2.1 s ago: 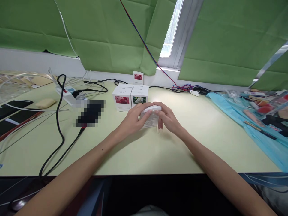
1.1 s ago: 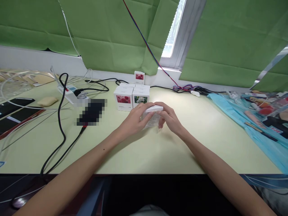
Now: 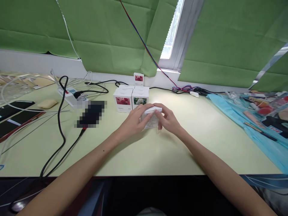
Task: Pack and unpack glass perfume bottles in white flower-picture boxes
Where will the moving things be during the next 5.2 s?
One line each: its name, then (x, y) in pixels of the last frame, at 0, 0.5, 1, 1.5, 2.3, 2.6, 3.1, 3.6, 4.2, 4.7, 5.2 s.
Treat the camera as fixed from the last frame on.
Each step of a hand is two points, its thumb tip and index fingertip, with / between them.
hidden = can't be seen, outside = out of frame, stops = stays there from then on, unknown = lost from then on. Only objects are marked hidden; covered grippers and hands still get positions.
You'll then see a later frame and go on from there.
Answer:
left hand: (152, 114)/(156, 106) (151, 114)/(156, 105) (152, 117)/(153, 105) (153, 116)/(154, 106) (154, 116)/(155, 107) (151, 112)/(155, 107) (154, 116)/(156, 107) (154, 117)/(155, 107) (151, 117)/(156, 103) (150, 115)/(158, 104) (147, 111)/(148, 97)
right hand: (155, 111)/(151, 106) (155, 111)/(151, 106) (155, 113)/(150, 105) (156, 111)/(150, 106) (158, 108)/(152, 110) (160, 107)/(152, 109) (159, 111)/(151, 109) (156, 115)/(149, 109) (157, 115)/(150, 109) (157, 114)/(150, 111) (157, 112)/(156, 101)

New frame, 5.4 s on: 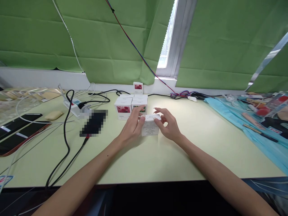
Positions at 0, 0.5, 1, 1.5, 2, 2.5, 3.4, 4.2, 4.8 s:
white box with yellow flower picture: (151, 125) (150, 124) (151, 125) (148, 123) (142, 118) (139, 115) stops
left hand: (143, 116)/(146, 106) (146, 117)/(148, 115) (145, 122)/(150, 119) (149, 125)/(150, 114) (141, 117)/(142, 109) (136, 115)/(139, 107) (130, 110)/(126, 118) (140, 129)/(135, 130) (140, 130)/(137, 134)
right hand: (156, 119)/(154, 110) (154, 120)/(154, 110) (149, 129)/(147, 114) (150, 130)/(149, 123) (151, 129)/(149, 121) (151, 128)/(149, 122) (166, 114)/(165, 111) (165, 117)/(167, 113) unknown

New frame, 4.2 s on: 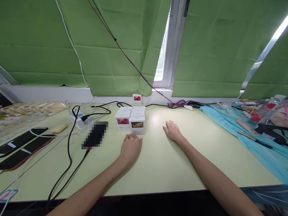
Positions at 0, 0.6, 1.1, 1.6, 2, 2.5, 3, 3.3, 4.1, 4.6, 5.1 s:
white box with yellow flower picture: (137, 125) (137, 125) (137, 125) (145, 127) (147, 129) (145, 131) (147, 134) (147, 134) (147, 134) (148, 134) (151, 134)
left hand: (140, 139)/(135, 140) (140, 140)/(136, 145) (136, 129)/(130, 134) (143, 128)/(137, 120) (146, 129)/(143, 131) (142, 129)/(134, 134) (144, 132)/(137, 135) (147, 133)/(142, 135) (146, 134)/(140, 137) (145, 133)/(140, 138) (146, 133)/(144, 126)

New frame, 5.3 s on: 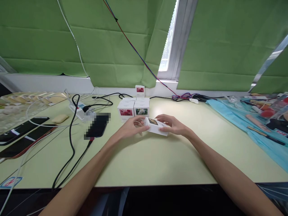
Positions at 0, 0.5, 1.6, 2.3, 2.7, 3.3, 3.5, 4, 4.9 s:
white box with yellow flower picture: (156, 126) (158, 128) (163, 126) (158, 128) (159, 130) (166, 125) (168, 124) (166, 119) (168, 121)
white folded cardboard insert: hidden hidden hidden hidden hidden (141, 129) (141, 128) (140, 122) (139, 121)
left hand: (150, 128)/(148, 120) (152, 129)/(147, 127) (149, 127)/(150, 126) (143, 132)/(147, 135) (142, 134)/(147, 137) (127, 135)/(131, 137) (129, 132)/(131, 135) (144, 132)/(144, 120) (153, 123)/(156, 116)
right hand: (159, 130)/(155, 120) (161, 129)/(157, 122) (165, 123)/(161, 124) (163, 139)/(157, 122) (166, 139)/(160, 123) (175, 134)/(168, 118) (177, 133)/(170, 118) (174, 117)/(170, 122) (176, 115)/(172, 111)

